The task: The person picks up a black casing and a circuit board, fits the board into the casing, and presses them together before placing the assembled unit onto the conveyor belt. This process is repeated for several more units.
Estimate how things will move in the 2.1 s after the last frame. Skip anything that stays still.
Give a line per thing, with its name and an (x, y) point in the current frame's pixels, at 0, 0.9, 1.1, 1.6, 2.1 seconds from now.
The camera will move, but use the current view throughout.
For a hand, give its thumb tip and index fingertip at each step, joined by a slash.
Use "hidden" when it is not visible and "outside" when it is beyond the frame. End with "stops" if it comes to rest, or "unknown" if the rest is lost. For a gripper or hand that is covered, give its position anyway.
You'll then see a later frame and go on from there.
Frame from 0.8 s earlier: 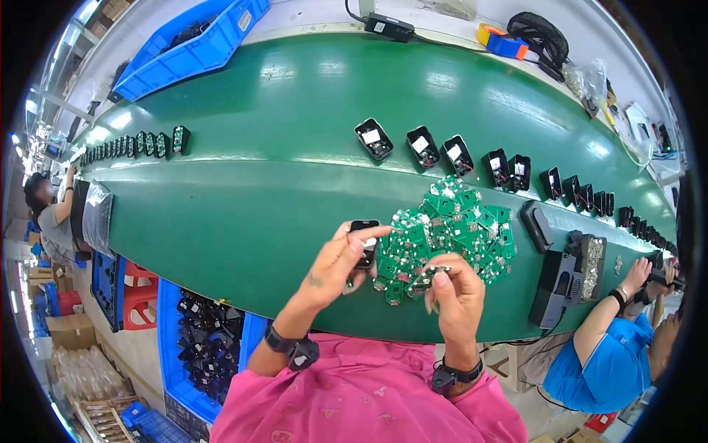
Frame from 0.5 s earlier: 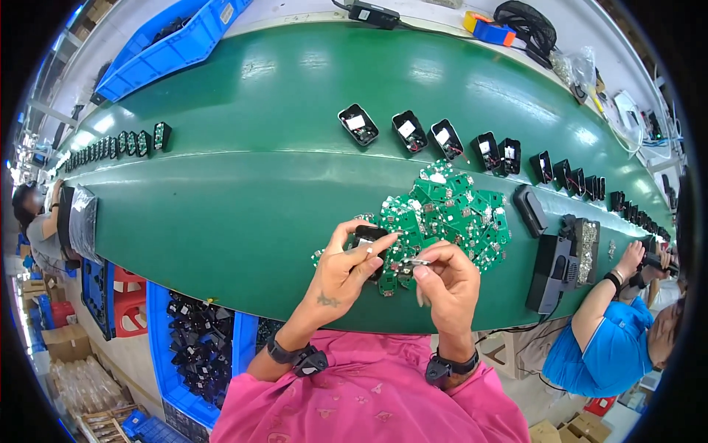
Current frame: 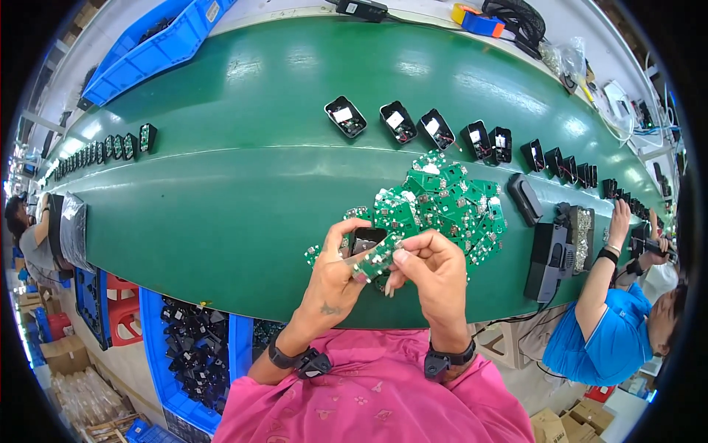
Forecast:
black plastic casing: (366, 244) (385, 249) (374, 238) stops
left hand: (368, 269)/(392, 240) (377, 271)/(380, 225) (371, 268)/(368, 218) (368, 271)/(381, 231) (367, 272)/(390, 237)
right hand: (402, 253)/(404, 248) (382, 267)/(376, 263) (389, 265)/(390, 263) (387, 279)/(391, 275) (387, 274)/(390, 274)

